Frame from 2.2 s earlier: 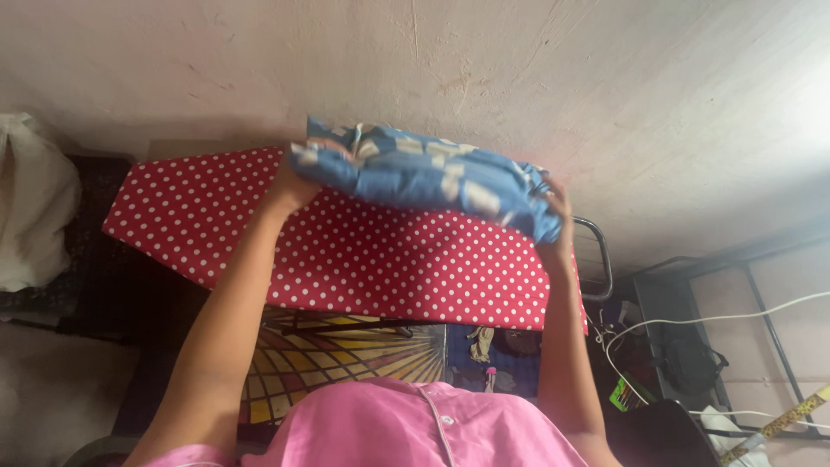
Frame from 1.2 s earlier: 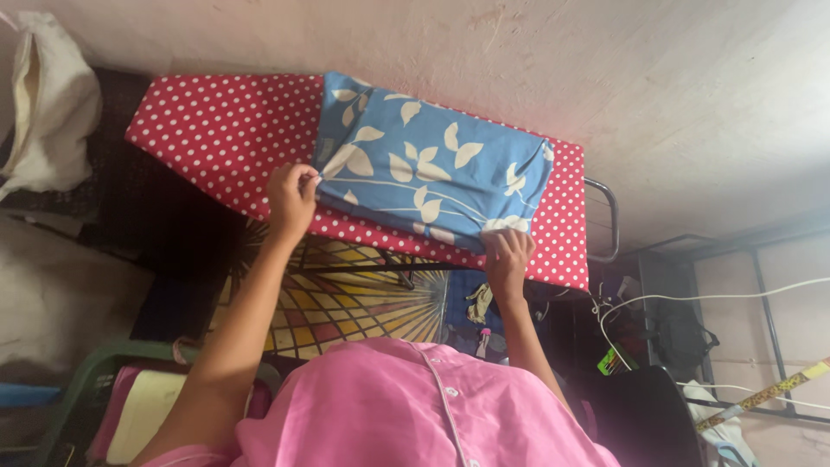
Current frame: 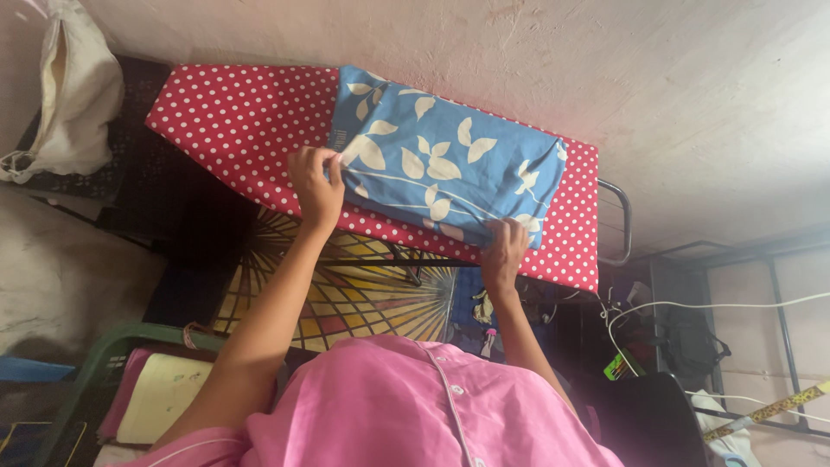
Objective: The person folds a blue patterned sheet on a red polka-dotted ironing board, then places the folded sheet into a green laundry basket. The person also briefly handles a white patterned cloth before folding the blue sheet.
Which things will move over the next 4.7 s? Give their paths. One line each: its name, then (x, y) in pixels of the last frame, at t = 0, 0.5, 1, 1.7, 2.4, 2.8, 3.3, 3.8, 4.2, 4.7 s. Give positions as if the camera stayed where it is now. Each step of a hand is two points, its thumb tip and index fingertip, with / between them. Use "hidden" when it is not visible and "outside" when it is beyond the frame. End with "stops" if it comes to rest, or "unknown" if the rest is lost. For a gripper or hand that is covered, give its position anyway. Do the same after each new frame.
blue sheet with white leaf pattern: (444, 161) (443, 151) (450, 154) (456, 152) (461, 163) (459, 155) (454, 165) (450, 202) (412, 262) (346, 370)
left hand: (338, 158)/(332, 159) (317, 141)/(315, 149) (352, 89)/(348, 83) (377, 54)/(370, 78) (379, 85)/(374, 88) (437, 110)/(435, 84) (396, 121)/(357, 114) (375, 148)/(385, 163) (313, 217)/(344, 223) (230, 332)/(231, 303)
right hand: (494, 232)/(491, 222) (542, 210)/(541, 216) (560, 157)/(570, 149) (570, 118)/(569, 131) (569, 157)/(578, 158) (496, 131)/(517, 109) (530, 162)/(554, 170) (548, 214)/(531, 213) (532, 276)/(498, 262) (466, 372)/(431, 349)

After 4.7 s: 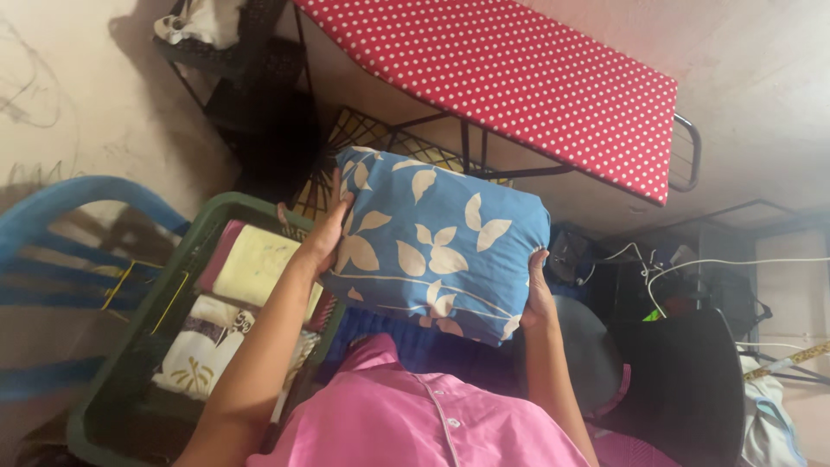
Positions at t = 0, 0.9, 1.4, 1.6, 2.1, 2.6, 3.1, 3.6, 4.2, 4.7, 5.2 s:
blue sheet with white leaf pattern: (437, 243) (327, 430) outside (259, 458) (226, 385) (223, 375) (220, 372) (230, 367) (227, 375) (209, 386) (209, 386)
left hand: (348, 192)/(340, 177) (217, 383)/(245, 379) (173, 466)/(189, 458) (164, 435)/(178, 427) (154, 367)/(167, 357) (158, 356)/(158, 359) (173, 391)/(159, 366) (159, 406)/(153, 379) (186, 386)/(220, 331) (246, 322)/(248, 298) (243, 311)/(240, 289)
right hand: (547, 252)/(508, 241) outside/(396, 445) outside outside/(313, 466) (271, 411)/(260, 400) (270, 388)/(263, 390) (230, 424)/(258, 396) (247, 443)/(259, 430) (247, 408)/(266, 347) (251, 334)/(268, 308) (256, 326)/(283, 302)

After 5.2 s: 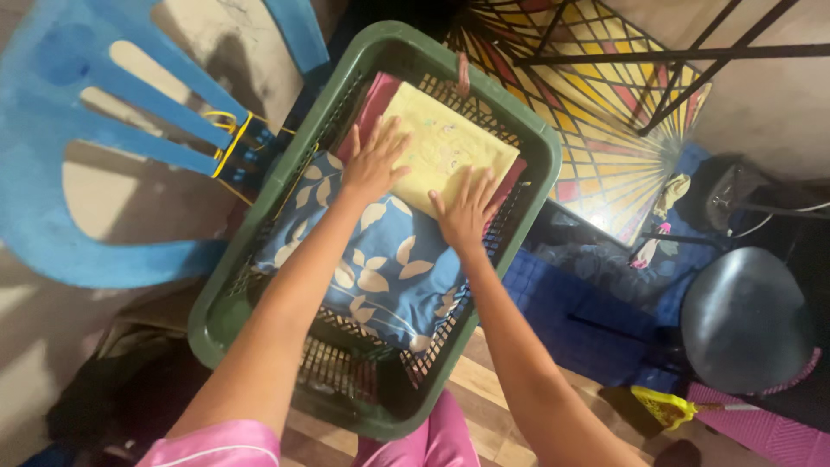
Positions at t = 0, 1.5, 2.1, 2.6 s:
left hand: (411, 167)/(412, 130) outside unknown
right hand: (428, 193)/(470, 166) outside unknown

